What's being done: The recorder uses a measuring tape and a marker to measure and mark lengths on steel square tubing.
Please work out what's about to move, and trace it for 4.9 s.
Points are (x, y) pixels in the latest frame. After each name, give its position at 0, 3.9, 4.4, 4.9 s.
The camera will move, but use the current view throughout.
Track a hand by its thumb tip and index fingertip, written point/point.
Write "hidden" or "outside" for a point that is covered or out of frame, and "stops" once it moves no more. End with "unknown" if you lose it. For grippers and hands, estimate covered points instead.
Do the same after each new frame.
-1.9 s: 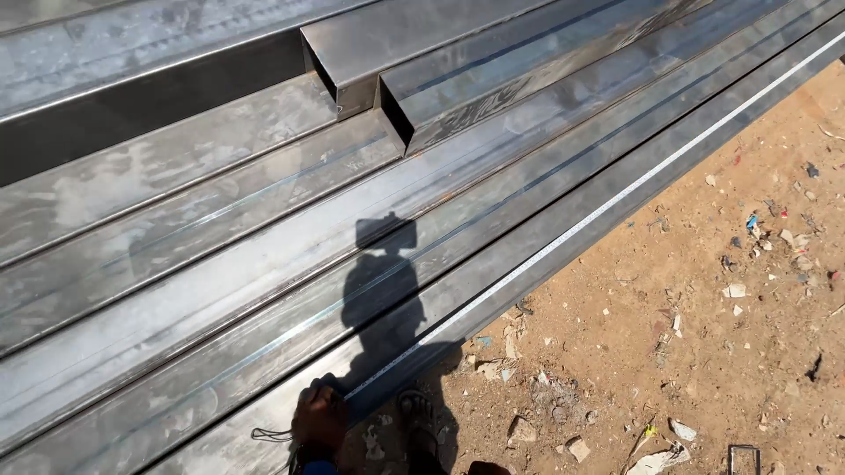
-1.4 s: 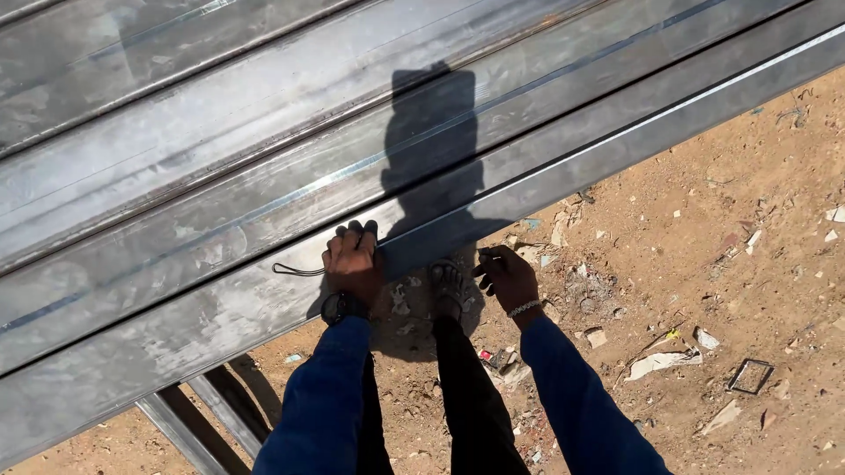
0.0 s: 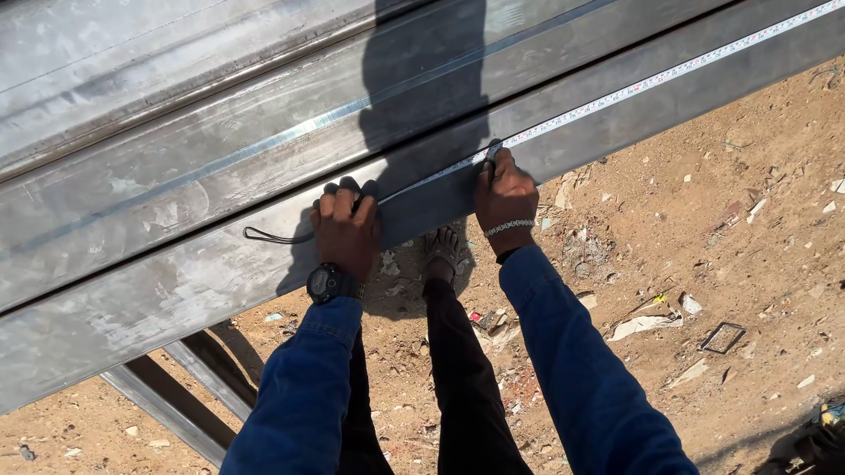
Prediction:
blue and white tape measure: (354, 208) hidden outside outside
right hand: (486, 164)/(494, 158) outside outside outside

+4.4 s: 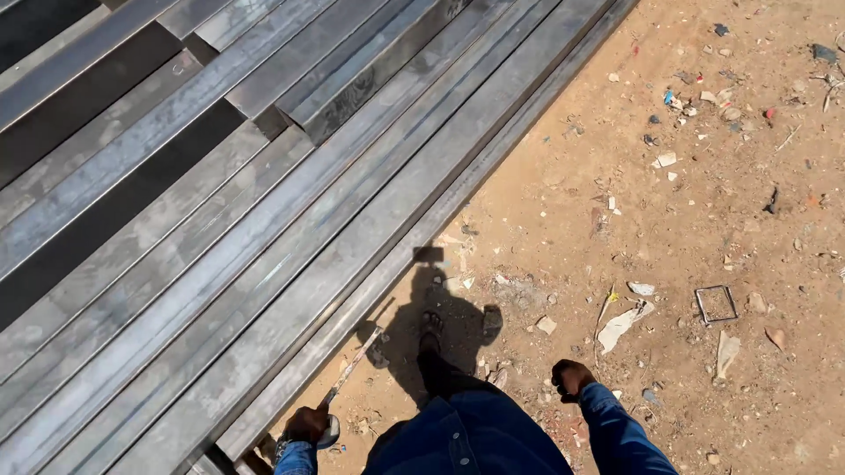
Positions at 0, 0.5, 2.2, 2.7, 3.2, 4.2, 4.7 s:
blue and white tape measure: (327, 429) (370, 401) (451, 272) (442, 274) (444, 279) (328, 287) (341, 308)
small white chalk marker: hidden hidden hidden hidden hidden (369, 207) (397, 247)
left hand: (329, 399)/(315, 420) (355, 391)/(357, 382) (436, 255)/(442, 257) (429, 257)/(435, 260) (432, 263)/(436, 265) (314, 276)/(328, 273) (326, 304)/(327, 307)
right hand: (549, 375)/(548, 375) (467, 294)/(456, 296) (474, 375)/(480, 371) unknown

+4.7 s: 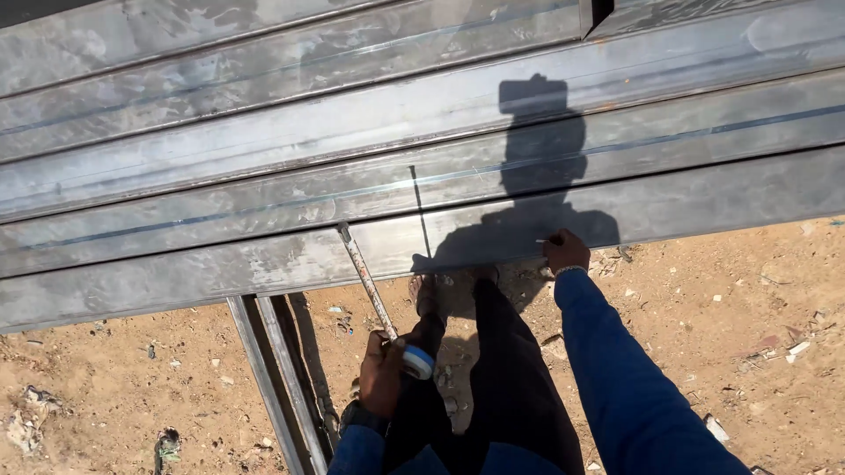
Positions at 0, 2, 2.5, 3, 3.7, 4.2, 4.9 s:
blue and white tape measure: (416, 360) (478, 218) (574, 184) (539, 178) (678, 155) (615, 152) (614, 120)
small white chalk marker: (544, 241) hidden hidden hidden (574, 113) stops
left hand: (401, 338)/(400, 336) (268, 234)/(270, 233) (190, 231)/(195, 224) (398, 182)/(405, 185) (271, 184)/(277, 178) (315, 180)/(321, 175) (302, 151)/(307, 151)
right hand: (544, 241)/(545, 237) (474, 214)/(482, 211) (577, 184)/(577, 184) (522, 174)/(527, 174) (677, 167)/(676, 163) (597, 151)/(605, 154) (595, 115)/(596, 112)

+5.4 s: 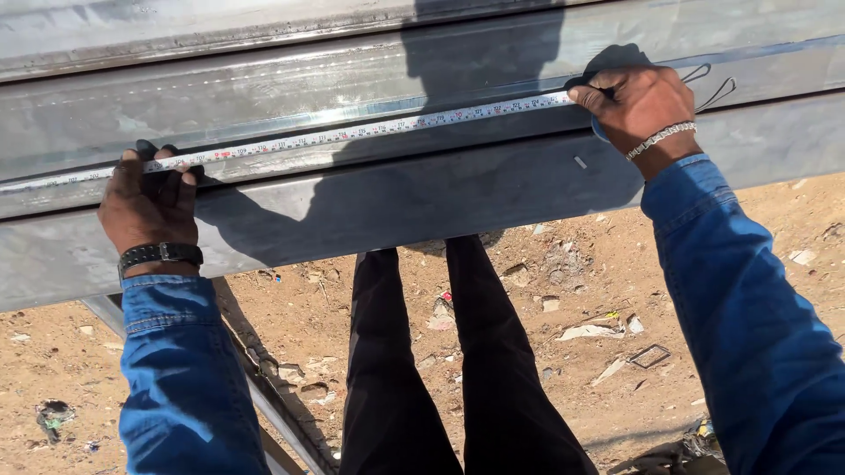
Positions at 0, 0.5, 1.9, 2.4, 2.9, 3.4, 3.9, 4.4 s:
blue and white tape measure: (607, 116) (594, 107) (579, 98) (572, 101) (568, 103) (564, 99) (560, 102) (558, 102)
left hand: (127, 156)/(147, 152) (239, 137)/(256, 145) (239, 138)/(253, 138) (239, 139)/(253, 141) (243, 139)/(259, 142) (242, 138)/(256, 140) (246, 141)/(250, 159) (383, 149)/(379, 128)
right hand: (571, 95)/(592, 94) (557, 100)/(583, 99) (538, 99)/(577, 93) (536, 102)/(572, 95) (530, 106)/(569, 99) (529, 100)/(566, 92) (526, 104)/(563, 97) (515, 102)/(553, 97)

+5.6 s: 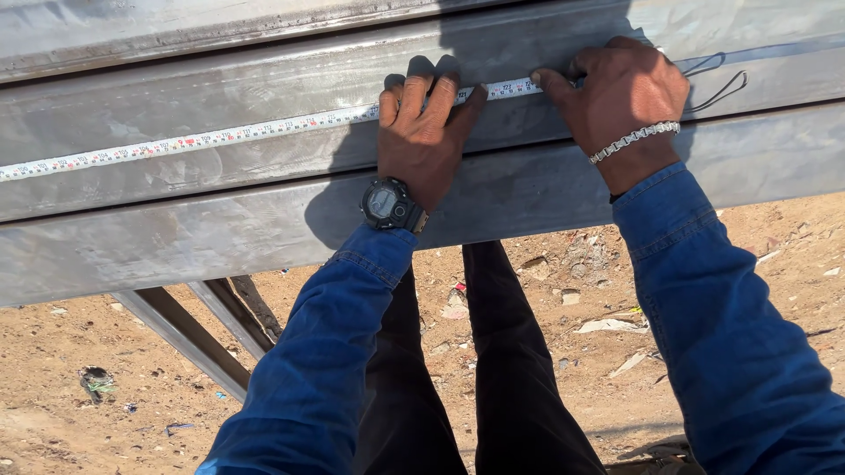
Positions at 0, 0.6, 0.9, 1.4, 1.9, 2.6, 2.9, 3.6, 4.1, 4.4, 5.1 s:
blue and white tape measure: (581, 82) (581, 72) (583, 66) (592, 65) (588, 107) (570, 118) (566, 118) (563, 114) (558, 111) (557, 115) (546, 118)
small white chalk marker: hidden hidden hidden hidden (626, 162) (681, 150) (712, 92) (707, 27) (682, 57) (727, 30) (743, 43)
left hand: (462, 112)/(480, 88) (482, 133)/(486, 83) (510, 124)/(518, 75) (529, 115)/(533, 67) (518, 128)/(528, 72) (515, 133)/(525, 81) (509, 132)/(517, 84) (508, 136)/(518, 82) (506, 139)/(521, 79) (505, 138)/(521, 79) (495, 146)/(512, 83)
right hand: (542, 82)/(585, 72) (533, 73)/(583, 77) (539, 71)/(591, 63) (546, 67)/(589, 62) (630, 56)/(658, 43) (666, 156)/(682, 156) (699, 102)/(707, 95) (693, 43)/(702, 40) (677, 77)/(683, 75) (721, 43)/(731, 44) (730, 57)/(739, 55)

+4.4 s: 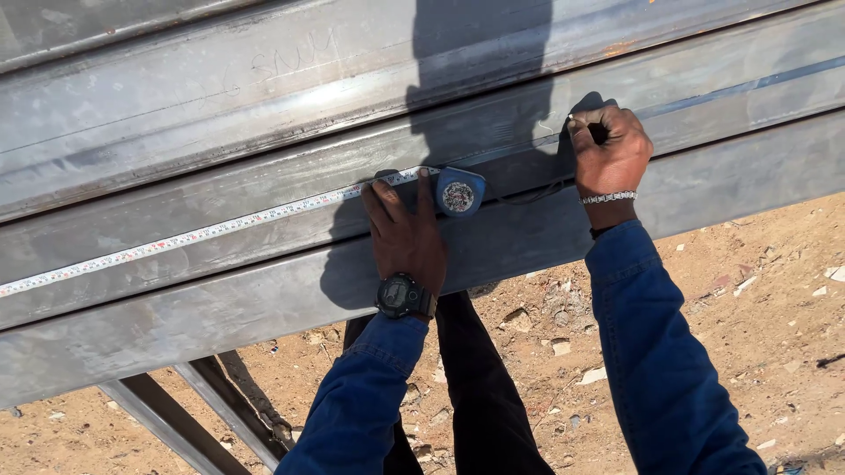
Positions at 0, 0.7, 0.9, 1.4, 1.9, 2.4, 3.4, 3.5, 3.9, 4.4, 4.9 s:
blue and white tape measure: (459, 193) (451, 196) (454, 196) (453, 193) (450, 195) (449, 194) (443, 198) stops
small white chalk marker: (570, 117) (587, 125) (590, 103) (587, 91) (584, 113) (585, 119) (626, 96) (624, 98) (646, 92) (643, 99) (590, 98)
left hand: (421, 216)/(422, 168) (412, 224)/(415, 172) (415, 225)/(417, 173) (412, 223)/(417, 173) (414, 227)/(415, 175) (411, 226)/(414, 175) (407, 231)/(408, 181) (407, 234)/(408, 183) (406, 231)/(405, 182) stops
right hand: (577, 120)/(584, 121) (588, 129)/(594, 128) (592, 107)/(602, 107) (588, 96)/(595, 95) (587, 117)/(593, 117) (591, 126)/(597, 125) (625, 105)/(632, 104) (626, 102)/(634, 102) (645, 98)/(649, 96) (645, 105)/(650, 104) (594, 98)/(601, 98)

